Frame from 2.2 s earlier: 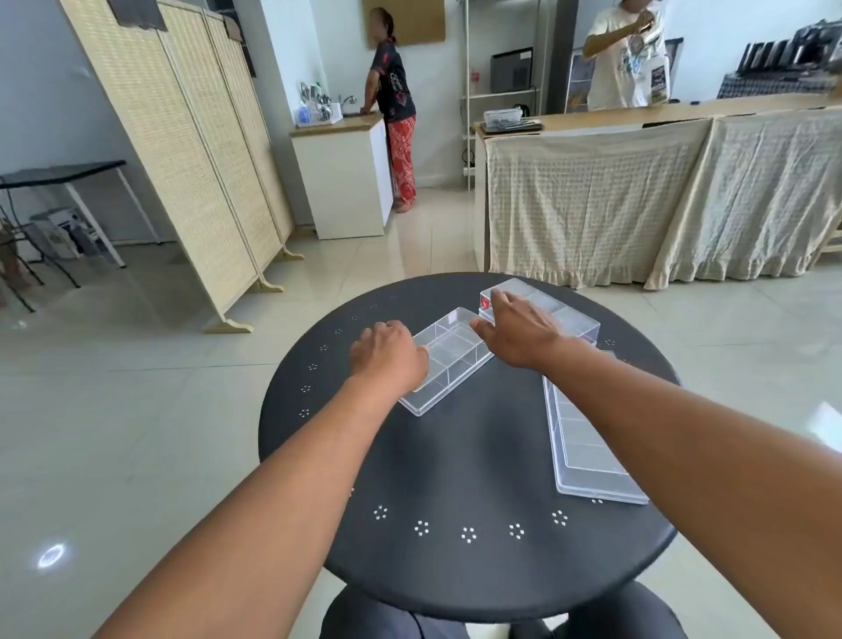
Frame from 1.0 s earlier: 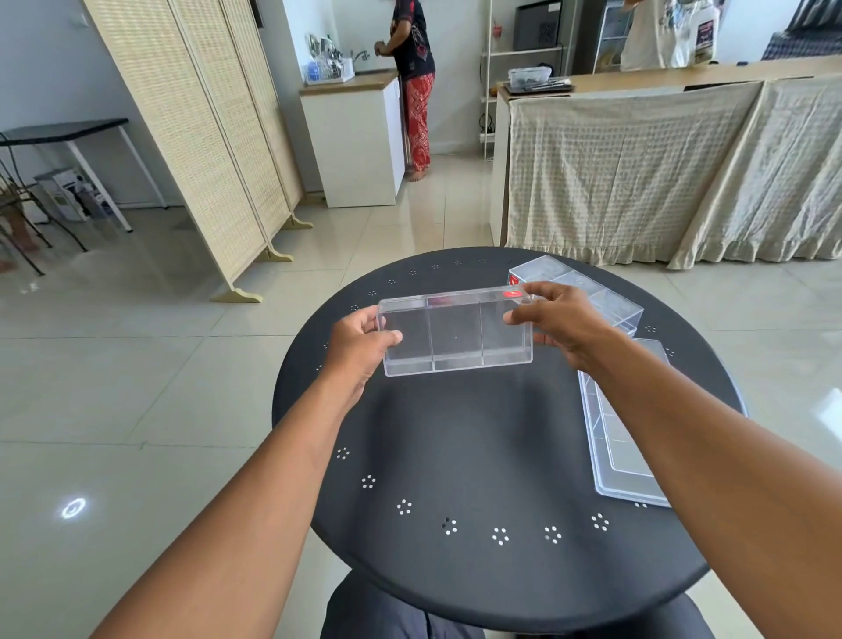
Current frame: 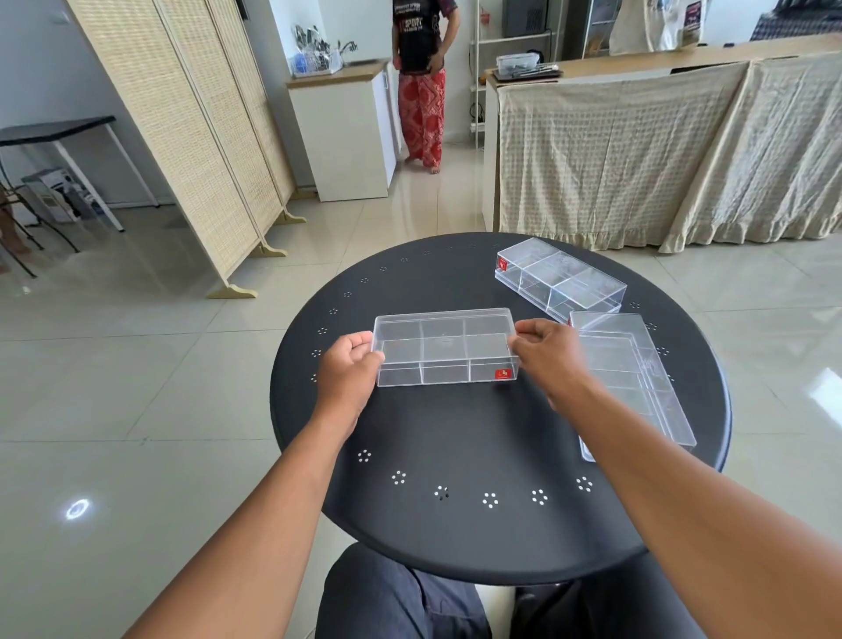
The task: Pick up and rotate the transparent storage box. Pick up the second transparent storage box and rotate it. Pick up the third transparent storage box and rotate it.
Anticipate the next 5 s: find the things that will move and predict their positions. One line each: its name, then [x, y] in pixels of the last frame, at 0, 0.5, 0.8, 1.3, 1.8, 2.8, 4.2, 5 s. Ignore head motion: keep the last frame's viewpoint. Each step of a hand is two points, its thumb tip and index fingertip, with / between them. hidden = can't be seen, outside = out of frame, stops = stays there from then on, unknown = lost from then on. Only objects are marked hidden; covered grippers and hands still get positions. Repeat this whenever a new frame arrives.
clear plastic compartment box: [626, 382] [626, 382] [638, 404] [590, 417] [587, 421] [547, 419] [515, 425] [515, 425]
clear plastic compartment box: [559, 281] [559, 281] [559, 281] [559, 281] [559, 281] [559, 281] [553, 279] [556, 251]
left hand: [379, 359]/[376, 342] [433, 339]/[438, 335] [601, 412]/[581, 425] [498, 385]/[477, 414] [500, 405]/[486, 413] [466, 409]/[453, 402] [509, 263]/[495, 272] [530, 212]/[517, 219]
right hand: [511, 344]/[506, 337] [590, 305]/[591, 293] [622, 362]/[624, 346] [608, 374]/[661, 388] [622, 401]/[643, 396] [636, 396]/[629, 385] [601, 272]/[614, 298] [601, 280]/[610, 271]

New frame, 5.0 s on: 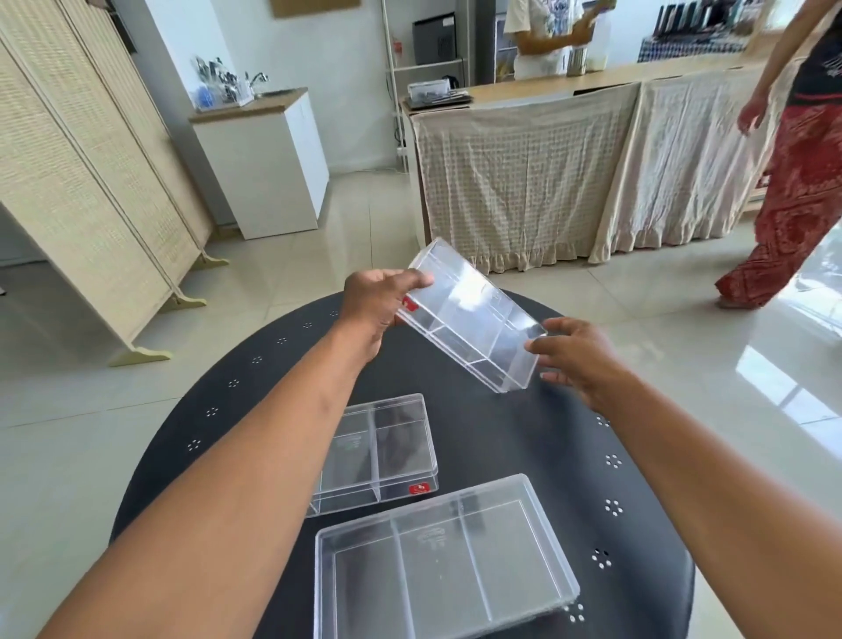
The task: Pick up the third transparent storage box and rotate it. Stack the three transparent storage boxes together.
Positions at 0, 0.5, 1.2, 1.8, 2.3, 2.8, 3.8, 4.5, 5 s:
clear plastic compartment box: [370, 452] [370, 452] [370, 452] [370, 452] [370, 452] [289, 432] [279, 350] stops
clear plastic compartment box: [441, 564] [441, 564] [441, 564] [441, 564] [441, 564] [441, 564] [441, 564] [441, 564] [438, 537]
clear plastic compartment box: [470, 316] [482, 313] [487, 350] [478, 364] stops
left hand: [430, 277]/[418, 285] [516, 279]/[493, 267] [425, 348]/[415, 343] [377, 356]/[372, 350] [232, 476]/[219, 487] [192, 452]/[198, 463] [185, 352]/[185, 376] [270, 522]/[277, 536] [323, 601]/[329, 623]
right hand: [525, 345]/[535, 328] [535, 261]/[513, 294] [556, 342]/[556, 348] [560, 336]/[556, 354] [433, 403]/[446, 420] [368, 416]/[373, 429] [334, 317]/[350, 337] [472, 417]/[480, 437] [517, 524]/[542, 562]

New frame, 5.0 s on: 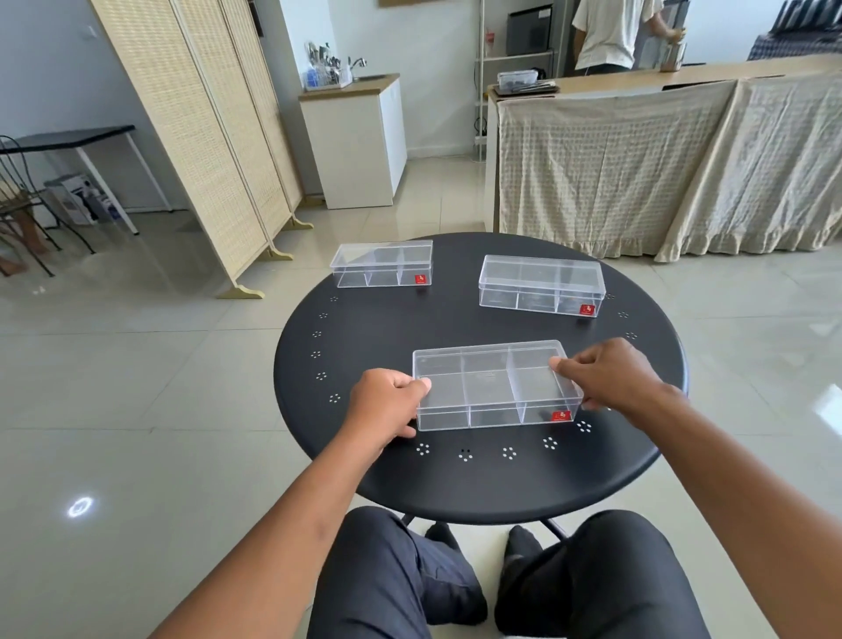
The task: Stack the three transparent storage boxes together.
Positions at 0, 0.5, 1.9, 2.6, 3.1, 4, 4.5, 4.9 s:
clear plastic compartment box: [493, 385] [390, 302] [376, 289] [369, 282] stops
clear plastic compartment box: [541, 285] [541, 285] [541, 285] [541, 285] [543, 278] [394, 302] [359, 334] [363, 327]
left hand: [423, 382]/[424, 399] [323, 288]/[326, 305] [330, 277]/[326, 288] [412, 256]/[417, 270] [493, 271]/[484, 283] [327, 294]/[325, 311] [296, 330]/[297, 345] [306, 324]/[311, 337]
right hand: [553, 361]/[567, 389] [457, 284]/[464, 309] [422, 270]/[432, 295] [544, 235]/[549, 263] [606, 269]/[609, 298] [467, 289]/[478, 319] [424, 325]/[436, 350] [422, 317]/[437, 342]

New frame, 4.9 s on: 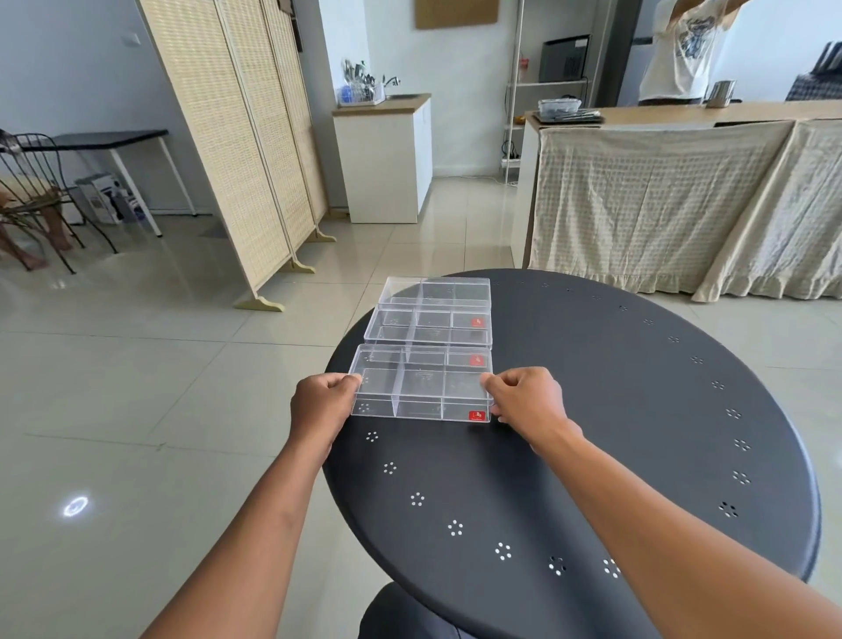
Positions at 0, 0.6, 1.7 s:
left hand: [358, 375]/[361, 390] [361, 370]/[364, 387] [364, 353]/[362, 341]
right hand: [491, 376]/[503, 404] [492, 369]/[496, 398] [496, 352]/[472, 355]

